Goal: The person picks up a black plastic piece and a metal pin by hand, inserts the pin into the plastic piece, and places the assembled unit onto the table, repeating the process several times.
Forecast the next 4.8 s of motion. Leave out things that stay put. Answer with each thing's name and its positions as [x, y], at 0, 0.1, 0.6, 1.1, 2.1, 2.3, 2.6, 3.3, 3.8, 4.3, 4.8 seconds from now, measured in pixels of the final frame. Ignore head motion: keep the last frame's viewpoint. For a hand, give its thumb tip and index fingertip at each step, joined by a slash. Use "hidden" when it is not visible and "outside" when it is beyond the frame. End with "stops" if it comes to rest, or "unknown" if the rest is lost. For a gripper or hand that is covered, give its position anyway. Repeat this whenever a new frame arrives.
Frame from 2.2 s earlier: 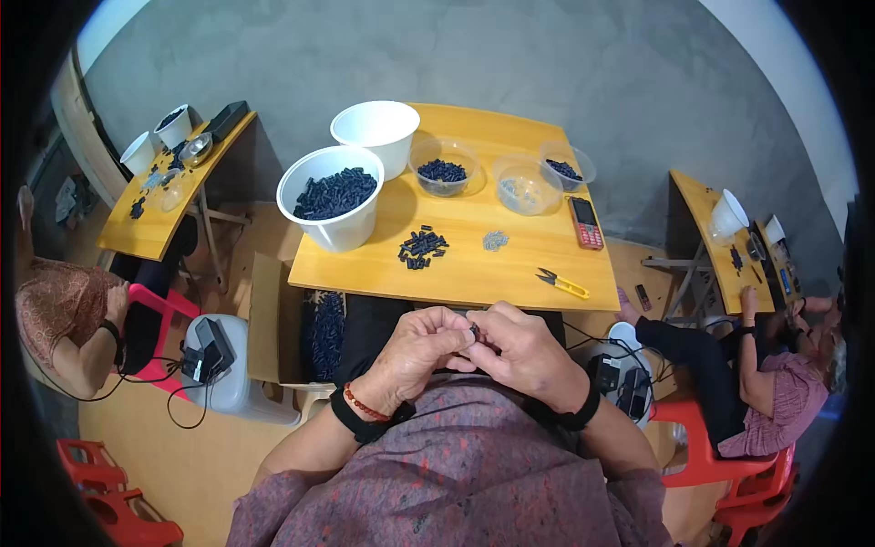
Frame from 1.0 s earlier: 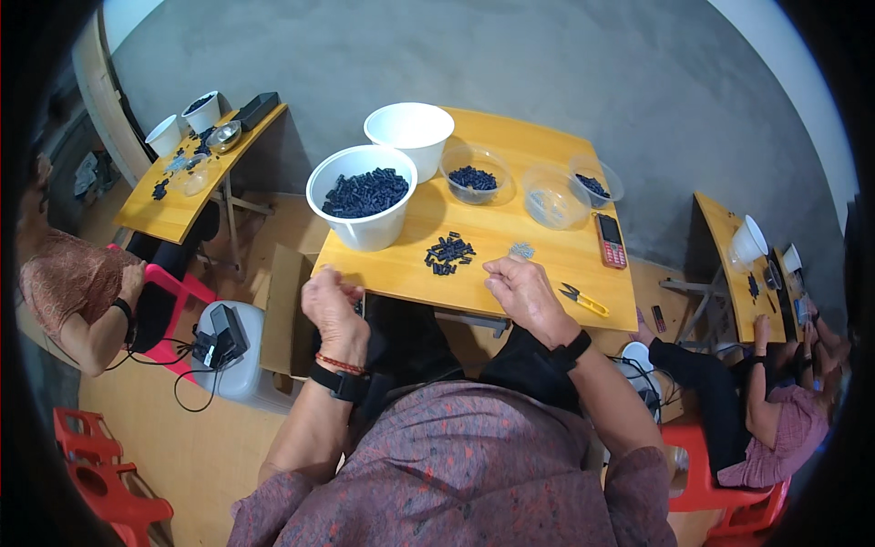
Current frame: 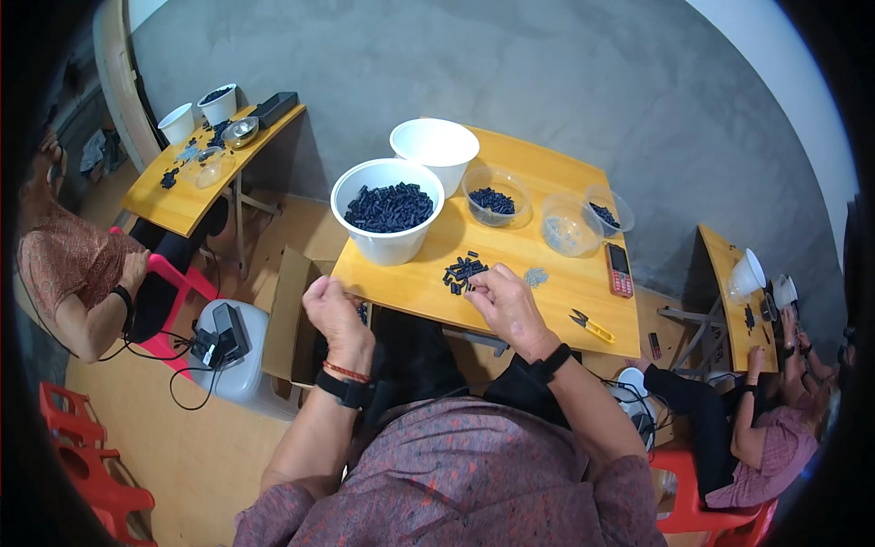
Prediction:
small black plastic piece: [469, 286] [472, 292] [475, 324] [448, 303] [458, 309] [466, 313] [478, 322] [479, 327] [466, 323] [475, 323] [487, 335]
left hand: [335, 277]/[335, 276] [379, 274]/[381, 268] [471, 327]/[472, 328] [447, 307]/[452, 307] [454, 315]/[459, 314] [463, 319]/[467, 318] [474, 329]/[476, 327] [479, 330]/[481, 324] [457, 313]/[460, 314] [462, 318]/[464, 315] [483, 337]/[476, 333]
right hand: [474, 294]/[477, 283] [475, 302]/[481, 290] [489, 346]/[485, 329] [543, 289]/[541, 283] [540, 296]/[539, 294] [539, 299]/[538, 295] [502, 325]/[502, 323] [487, 328]/[488, 326] [492, 324]/[489, 321] [489, 325]/[487, 302] [500, 332]/[494, 317]

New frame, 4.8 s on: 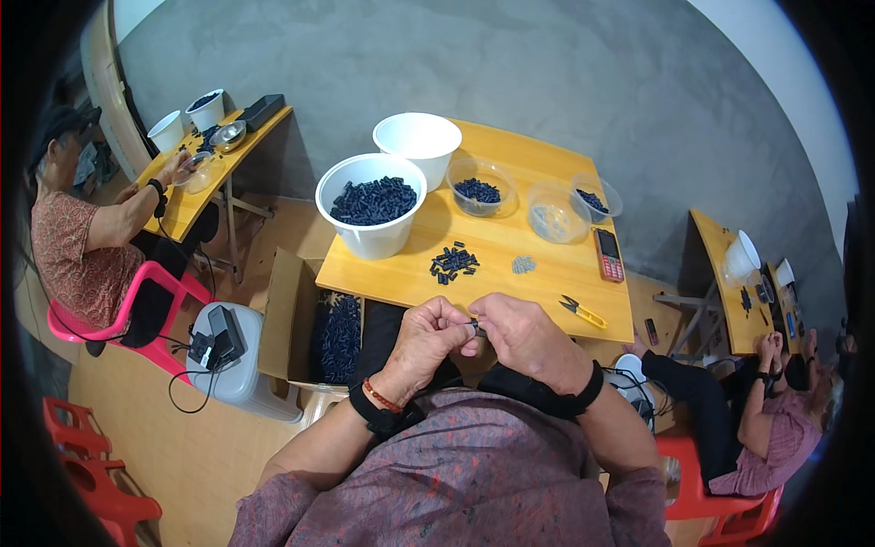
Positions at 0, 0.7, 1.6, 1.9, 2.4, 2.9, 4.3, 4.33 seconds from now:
small black plastic piece: [474, 324] [477, 325] [434, 293] [447, 302] [458, 311] stops
left hand: [471, 327]/[464, 323] [473, 327]/[467, 325] [432, 298]/[431, 291] [445, 304]/[443, 299] [455, 315]/[454, 309] [458, 316]/[458, 312] stops
right hand: [487, 321]/[481, 306] [487, 330]/[485, 329] [475, 281]/[476, 279] [487, 295]/[487, 292] [481, 312]/[478, 307] [477, 306]/[473, 301] [464, 335]/[464, 310] [463, 334]/[463, 311]

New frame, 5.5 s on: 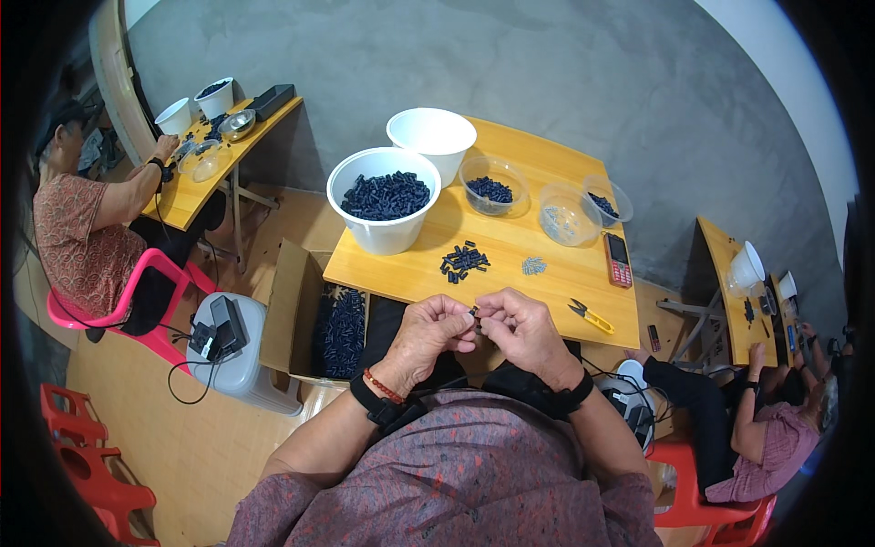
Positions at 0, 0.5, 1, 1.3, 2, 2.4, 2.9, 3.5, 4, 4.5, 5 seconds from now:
small black plastic piece: hidden hidden hidden hidden hidden hidden [468, 278] [461, 307] [455, 301] stops
left hand: [468, 315]/[468, 316] [474, 320]/[472, 321] [468, 320]/[472, 323] [466, 321]/[467, 326] [427, 296]/[428, 301] [303, 275]/[303, 280] [368, 267]/[361, 260] [462, 312]/[461, 313] [452, 304]/[452, 307] stops
right hand: [484, 322]/[482, 309] [485, 319]/[483, 318] [469, 335]/[472, 319] [464, 337]/[470, 324] [457, 325]/[459, 309] [464, 286]/[461, 272] [476, 288]/[477, 279] [515, 304]/[514, 294] [531, 282]/[526, 276] [528, 280]/[527, 275] [527, 289]/[526, 281]

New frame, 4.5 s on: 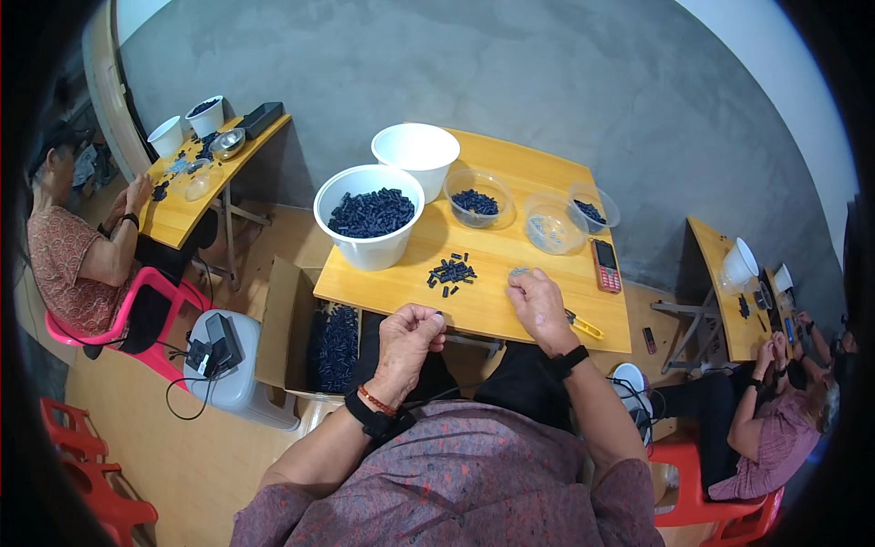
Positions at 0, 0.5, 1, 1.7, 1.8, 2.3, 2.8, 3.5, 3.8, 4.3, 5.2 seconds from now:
small black plastic piece: [440, 315] [442, 316] [460, 325] [463, 330] [464, 331] [462, 331] [423, 302] [451, 316] [460, 325] stops
small black plastic piece: hidden hidden hidden hidden hidden hidden [453, 283] [478, 313] [470, 323] [465, 326] [467, 331]
left hand: [438, 316]/[439, 319] [442, 318]/[441, 320] [458, 329]/[458, 328] [463, 332]/[460, 331] [464, 334]/[461, 332] [460, 334]/[459, 333] [423, 305]/[421, 308] [446, 318]/[445, 317] [458, 328]/[457, 325] [460, 329]/[459, 327] [454, 325]/[458, 331]
right hand: [515, 290]/[514, 285] [514, 299]/[513, 291] [472, 320]/[469, 313] [471, 326]/[468, 322] [473, 330]/[467, 324] [469, 336]/[466, 331] [466, 289]/[460, 282] [485, 315]/[482, 314] [478, 322]/[473, 314] [472, 323]/[466, 319] [459, 342]/[459, 323]

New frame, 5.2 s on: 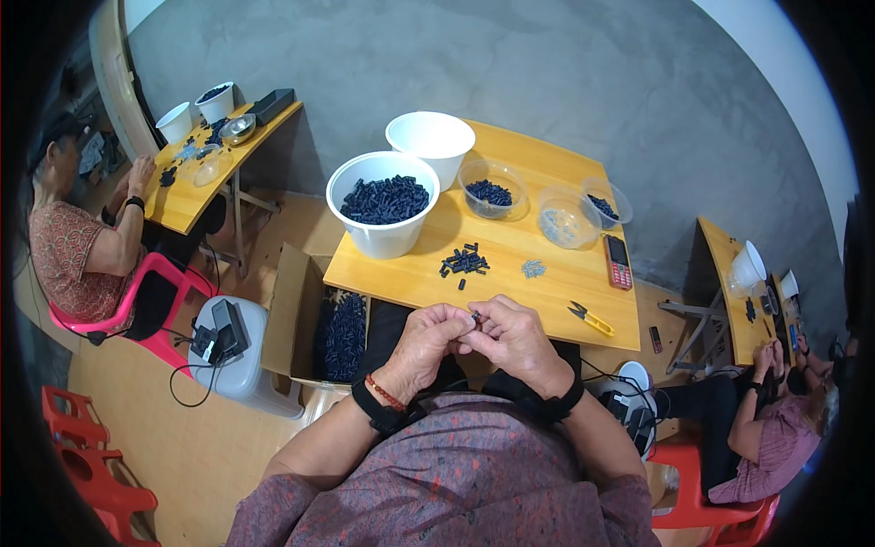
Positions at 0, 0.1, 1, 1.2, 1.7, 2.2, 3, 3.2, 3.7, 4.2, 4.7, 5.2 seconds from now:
small black plastic piece: [462, 284] [462, 284] [462, 284] [466, 286] [474, 290] [473, 312] [464, 316] [463, 315] [464, 315] [463, 314] [472, 319] [475, 326]
left hand: [466, 316]/[470, 323] [466, 318]/[470, 324] [407, 282]/[407, 287] [309, 265]/[304, 266] [321, 271]/[304, 271] [466, 315]/[466, 310] [458, 321]/[460, 316] [459, 321]/[460, 315] [458, 321]/[460, 315] [459, 321]/[460, 316] [468, 322]/[470, 317] [471, 325]/[472, 322]
right hand: [471, 334]/[471, 314] [470, 332]/[472, 318] [467, 309]/[471, 295] [468, 287]/[472, 278] [475, 294]/[476, 287] [479, 314]/[474, 305] [533, 281]/[530, 274] [533, 286]/[531, 281] [529, 285]/[532, 283] [536, 288]/[539, 287] [494, 315]/[496, 313] [491, 323]/[490, 321]

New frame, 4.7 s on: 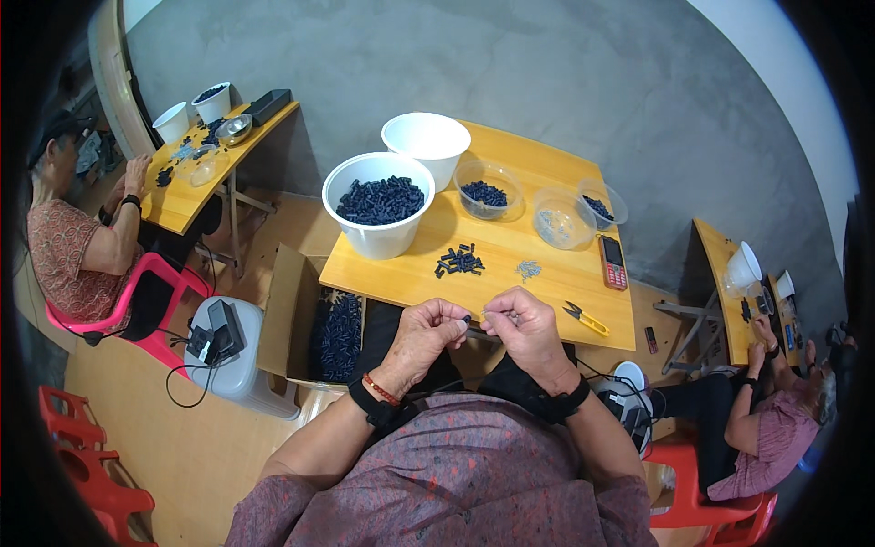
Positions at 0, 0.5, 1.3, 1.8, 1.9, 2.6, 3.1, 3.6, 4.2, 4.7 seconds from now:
small black plastic piece: [468, 319] [472, 324] [478, 332] [478, 331] [479, 334] [476, 326] [459, 317] [444, 303] [467, 320] [468, 321]
small black plastic piece: hidden hidden hidden hidden hidden hidden hidden [479, 276] [474, 315] [473, 315]
left hand: [464, 322]/[466, 317] [467, 325]/[468, 322] [472, 335]/[473, 331] [471, 333]/[470, 331] [473, 333]/[472, 332] [473, 330]/[472, 327] [459, 321]/[459, 319] [443, 306]/[441, 304] [461, 323]/[462, 318] [465, 323]/[466, 320]
right hand: [490, 315]/[492, 313] [487, 323]/[486, 321] [496, 332]/[490, 324] [494, 337]/[489, 326] [495, 340]/[488, 330] [488, 332]/[487, 328] [485, 311]/[480, 304] [488, 280]/[491, 277] [482, 316]/[479, 311] [481, 316]/[479, 311]

